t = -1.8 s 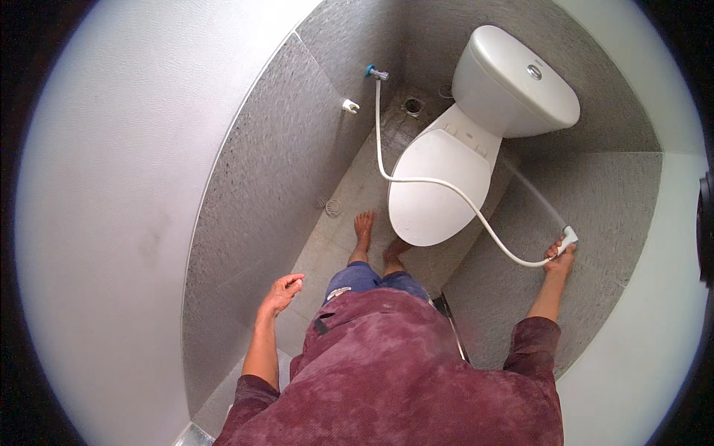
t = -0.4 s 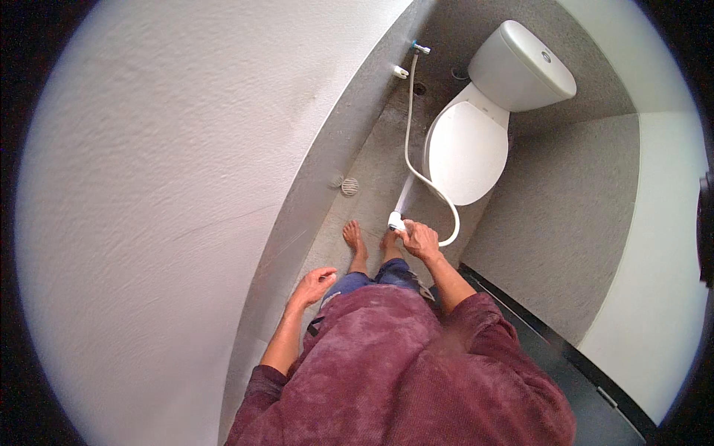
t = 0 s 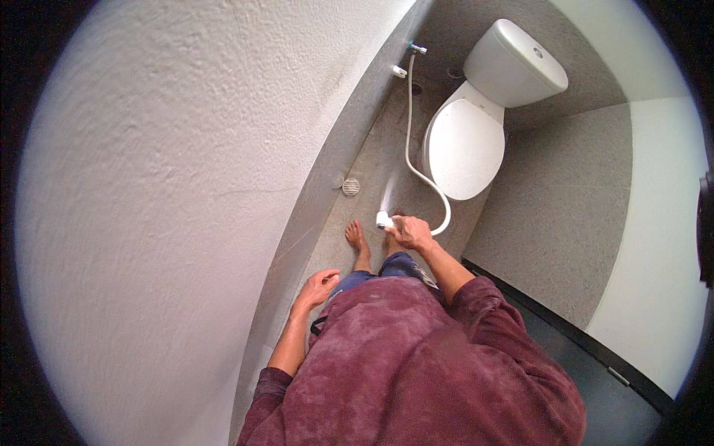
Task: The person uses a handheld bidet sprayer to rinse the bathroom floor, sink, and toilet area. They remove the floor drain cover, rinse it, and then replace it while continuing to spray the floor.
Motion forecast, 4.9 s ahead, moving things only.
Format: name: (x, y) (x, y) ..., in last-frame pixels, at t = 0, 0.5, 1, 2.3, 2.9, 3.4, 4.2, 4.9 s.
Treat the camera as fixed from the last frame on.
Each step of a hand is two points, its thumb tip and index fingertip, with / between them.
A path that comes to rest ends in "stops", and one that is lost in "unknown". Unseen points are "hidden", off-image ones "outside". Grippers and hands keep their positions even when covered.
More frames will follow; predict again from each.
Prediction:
white handheld bidet sprayer: (387, 222) (385, 214) (391, 207) (404, 202) (419, 228) (403, 262) (467, 260) (524, 248)
left hand: (338, 279)/(337, 272) (336, 282)/(334, 276) (334, 285)/(333, 279) (295, 273)/(297, 262) (284, 281)/(284, 275) (282, 276)/(282, 270) (307, 243)/(305, 234) (333, 106)/(324, 97)
right hand: (387, 229)/(394, 222) (384, 223)/(392, 214) (389, 214)/(400, 211) (405, 204)/(408, 203) (422, 230)/(432, 234) (404, 266)/(415, 267) (469, 266)/(455, 265) (526, 250)/(517, 245)

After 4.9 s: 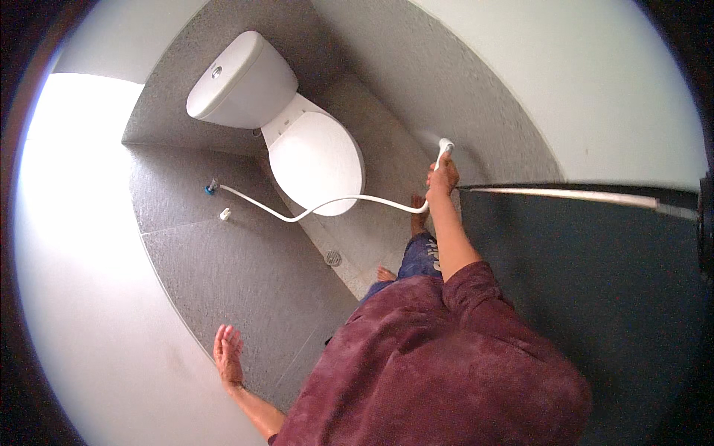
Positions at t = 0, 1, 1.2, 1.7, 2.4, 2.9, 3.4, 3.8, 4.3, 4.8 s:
white handheld bidet sprayer: (443, 154) (409, 137) (408, 133) (418, 101) (398, 63) (387, 68) (377, 71) (386, 77) (340, 65) (220, 151)
left hand: (224, 339)/(223, 326) (227, 346)/(232, 335) (228, 349)/(232, 336) (232, 349)/(235, 336) (236, 352)/(241, 340) (240, 343)/(244, 339) (266, 336)/(271, 331) (290, 330)/(294, 326) (306, 312)/(310, 307) (313, 322)/(316, 316)
right hand: (446, 153)/(436, 160) (411, 134)/(407, 145) (411, 128)/(406, 140) (418, 105)/(414, 113) (402, 59)/(396, 70) (392, 63)/(384, 75) (382, 66)/(374, 75) (391, 71)/(384, 83) (342, 57)/(338, 72) (221, 156)/(230, 160)

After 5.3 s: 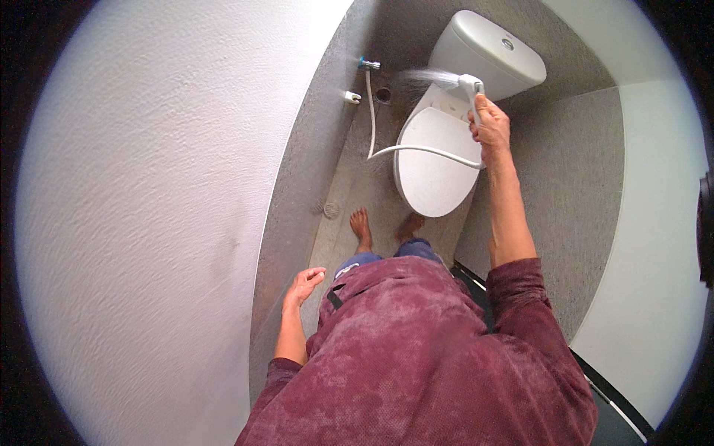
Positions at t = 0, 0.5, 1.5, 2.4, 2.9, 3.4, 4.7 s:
white handheld bidet sprayer: (474, 93) (476, 86) (498, 93) (470, 73) (414, 127) (368, 170) (399, 151)
right hand: (476, 95)/(468, 99) (479, 85)/(471, 92) (505, 89)/(494, 99) (475, 71)/(465, 79) (415, 135)/(412, 133) (366, 179)/(377, 174) (400, 160)/(408, 151)

